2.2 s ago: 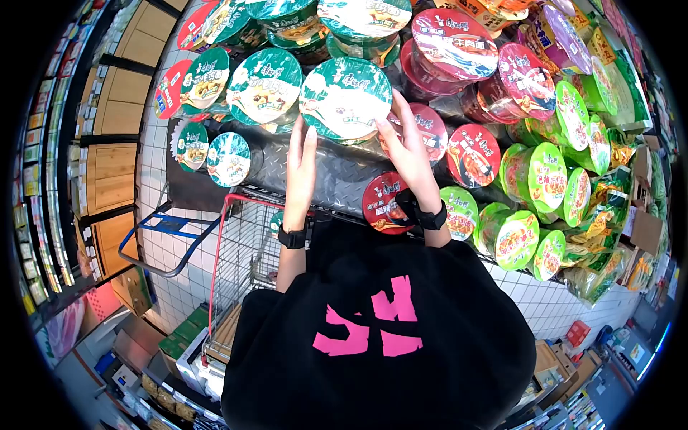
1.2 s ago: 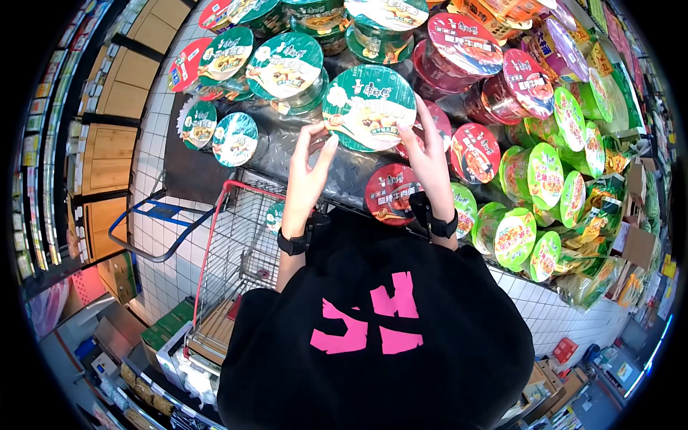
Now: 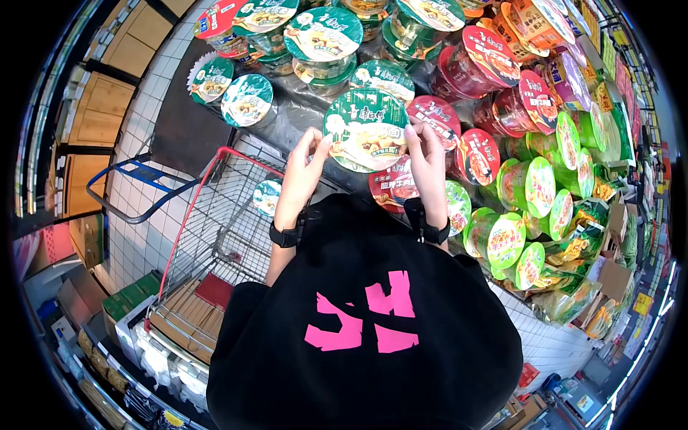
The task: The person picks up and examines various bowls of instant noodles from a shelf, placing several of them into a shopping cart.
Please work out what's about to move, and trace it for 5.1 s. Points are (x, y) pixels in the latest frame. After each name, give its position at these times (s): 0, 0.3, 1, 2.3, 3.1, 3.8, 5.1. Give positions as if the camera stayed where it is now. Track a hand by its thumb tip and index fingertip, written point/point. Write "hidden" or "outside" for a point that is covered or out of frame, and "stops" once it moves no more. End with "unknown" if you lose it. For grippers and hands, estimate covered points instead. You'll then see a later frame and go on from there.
green instant noodle bowl: (367, 130) (337, 141) (216, 218) (221, 262) (249, 211) (258, 203) (258, 204)
left hand: (329, 137)/(324, 146) (301, 154)/(298, 162) (204, 243)/(207, 249) (211, 273)/(214, 277) (240, 218)/(242, 223) (250, 211)/(251, 215) (235, 209)/(237, 203)
right hand: (409, 126)/(407, 133) (380, 131)/(380, 141) (235, 191)/(245, 191) (235, 257)/(235, 249) (262, 217)/(262, 199) (272, 210)/(271, 191) (284, 170)/(283, 158)

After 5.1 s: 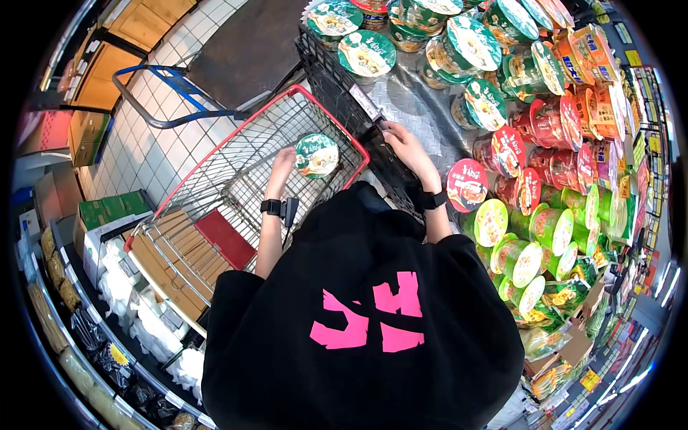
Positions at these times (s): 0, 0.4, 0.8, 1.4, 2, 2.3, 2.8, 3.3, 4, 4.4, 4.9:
green instant noodle bowl: (480, 104) (480, 104) (480, 104) (480, 104) (477, 104) (478, 107) (469, 112) (419, 111) (378, 128) (353, 138) (338, 154)
left hand: (295, 151)/(296, 146) (312, 117)/(318, 111) (370, 102)/(374, 96) (456, 103)/(457, 94) (473, 112)/(466, 92) (473, 110)/(465, 93) (459, 110)/(453, 104) (391, 113)/(393, 110) (336, 140)/(345, 135) (318, 151)/(324, 146) (306, 161)/(313, 163)
right hand: (385, 133)/(384, 122) (415, 121)/(412, 110) (480, 120)/(480, 106) (507, 114)/(522, 110) (500, 114)/(509, 110) (497, 117)/(511, 112) (490, 124)/(507, 113) (447, 119)/(458, 101) (402, 133)/(403, 115) (373, 138)/(369, 123) (351, 153)/(348, 139)

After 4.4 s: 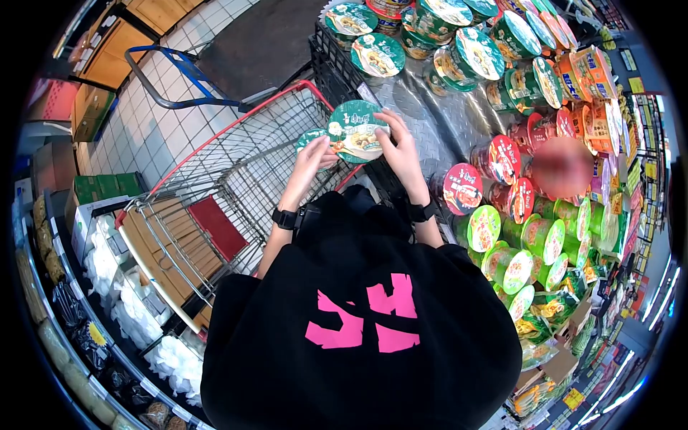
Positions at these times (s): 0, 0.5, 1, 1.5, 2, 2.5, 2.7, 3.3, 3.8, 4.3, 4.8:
green instant noodle bowl: (312, 145) (312, 145) (312, 145) hidden hidden hidden hidden (278, 173) (264, 179) (257, 177) (257, 177)
green instant noodle bowl: (358, 131) (341, 147) (322, 152) (312, 149) (307, 146) (312, 146) (311, 149) (259, 182) (244, 191) (230, 177) (231, 178)
green instant noodle bowl: hidden hidden hidden hidden hidden hidden hidden (292, 166) (285, 166) (278, 167) (278, 167)
left hand: (325, 137)/(330, 135) (311, 148)/(316, 152) (299, 160)/(296, 154) (288, 157)/(288, 151) (286, 155)/(279, 144) (304, 153)/(280, 131) (296, 157)/(272, 140) (246, 176)/(235, 168) (221, 194)/(224, 190) (220, 172)/(223, 165) (232, 186)/(237, 182)
right hand: (379, 129)/(378, 115) (355, 145)/(353, 133) (341, 145)/(332, 132) (326, 143)/(320, 123) (325, 125)/(325, 116) (331, 135)/(339, 142) (323, 139)/(328, 142) (307, 158)/(312, 154) (311, 165)/(312, 164) (311, 170)/(315, 169) (303, 164)/(304, 162)

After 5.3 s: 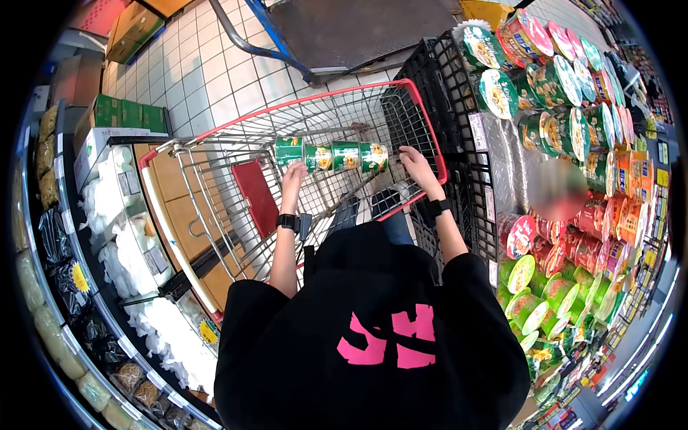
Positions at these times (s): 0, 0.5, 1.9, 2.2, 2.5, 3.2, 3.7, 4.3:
green instant noodle bowl: (497, 94) (497, 94) (497, 94) (497, 94) (498, 93) (507, 95) (520, 91) (494, 91)
left hand: (298, 165)/(303, 160) (316, 167)/(321, 160) (444, 108)/(447, 104) (470, 100)/(470, 94) (485, 95)/(481, 83) (497, 98)/(488, 82) (506, 100)/(499, 81) (474, 108)/(465, 89)
right hand: (401, 153)/(400, 145) (424, 174)/(424, 162) (516, 133)/(517, 123) (515, 123)/(516, 115) (518, 114)/(518, 106) (523, 110)/(523, 102) (538, 109)/(539, 99) (515, 109)/(515, 93)

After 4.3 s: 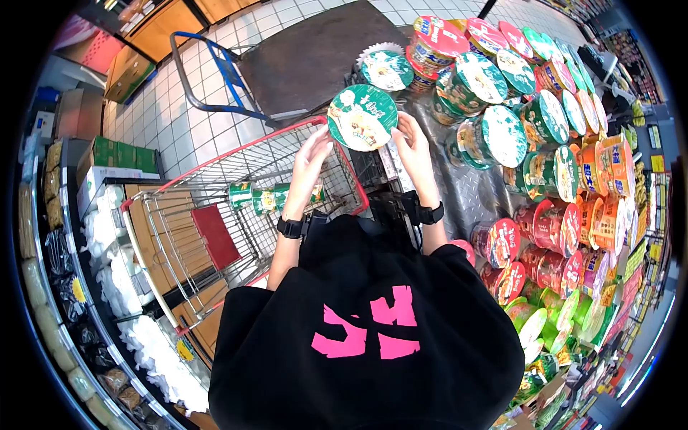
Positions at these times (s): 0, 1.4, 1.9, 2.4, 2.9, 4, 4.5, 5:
green instant noodle bowl: (362, 117) (292, 188) (291, 187) (290, 197) (285, 228) stops
left hand: (331, 142)/(329, 125) (281, 198)/(283, 194) (280, 198)/(285, 195) (283, 206)/(289, 203) (296, 190)/(303, 188) (374, 160)/(385, 157) (427, 155)/(434, 150) (454, 156)/(456, 143)
right hand: (394, 129)/(398, 111) (312, 195)/(319, 183) (315, 192)/(320, 188) (329, 190)/(331, 185) (364, 202)/(363, 194) (434, 197)/(435, 185) (474, 192)/(478, 180) (491, 183)/(491, 176)

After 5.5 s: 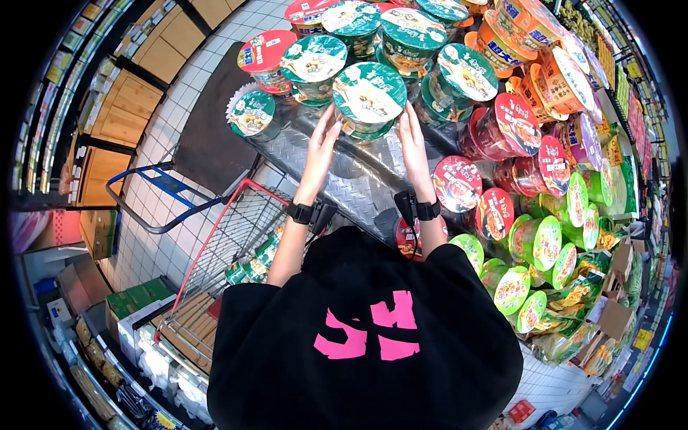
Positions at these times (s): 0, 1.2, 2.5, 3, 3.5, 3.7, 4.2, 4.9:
green instant noodle bowl: (369, 94) (370, 108) (309, 155) (257, 226) (258, 260) (268, 263) (280, 273) (285, 268)
left hand: (340, 121)/(333, 103) (337, 135)/(329, 113) (268, 194)/(273, 173) (233, 264)/(238, 246) (240, 287)/(248, 274) (250, 286)/(259, 275) (263, 283)/(274, 279) (273, 282)/(284, 280)
right hand: (406, 113)/(406, 100) (399, 131)/(405, 112) (334, 177)/(346, 143) (280, 240)/(283, 206) (276, 269)/(275, 242) (285, 268)/(284, 245) (294, 270)/(293, 261) (294, 281)/(296, 274)

